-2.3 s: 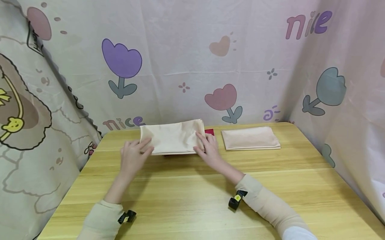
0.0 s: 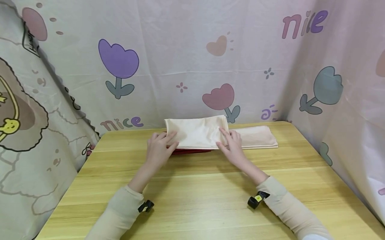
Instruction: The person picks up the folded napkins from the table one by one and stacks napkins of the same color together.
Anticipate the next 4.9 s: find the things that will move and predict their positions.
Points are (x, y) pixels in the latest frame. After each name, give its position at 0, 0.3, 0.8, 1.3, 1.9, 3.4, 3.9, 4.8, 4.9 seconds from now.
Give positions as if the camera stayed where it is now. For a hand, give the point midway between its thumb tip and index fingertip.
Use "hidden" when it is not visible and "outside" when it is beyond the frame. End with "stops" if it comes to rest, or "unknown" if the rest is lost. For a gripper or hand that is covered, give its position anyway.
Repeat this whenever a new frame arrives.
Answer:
folded cream napkin: (197, 133) (201, 132) (207, 131) (213, 130) (222, 129) (237, 130) (242, 130) (247, 132) (247, 132)
left hand: (173, 138) (177, 137) (185, 137) (191, 137) (199, 137) (214, 135) (218, 135) (225, 137) (226, 137)
right hand: (215, 136) (218, 135) (225, 133) (232, 132) (241, 130) (255, 130) (259, 131) (264, 131) (264, 131)

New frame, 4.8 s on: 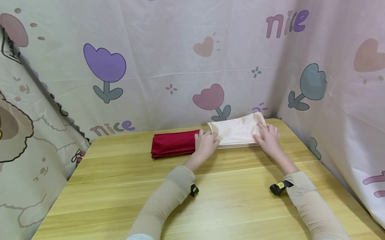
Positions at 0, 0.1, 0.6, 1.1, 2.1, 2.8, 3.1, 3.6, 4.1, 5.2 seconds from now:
left hand: (216, 137) (217, 137) (217, 139) (216, 141) (216, 145) (221, 146) unknown
right hand: (254, 129) (254, 129) (254, 129) (255, 128) (253, 132) (255, 134) (256, 135) (257, 135) (261, 138) (262, 137)

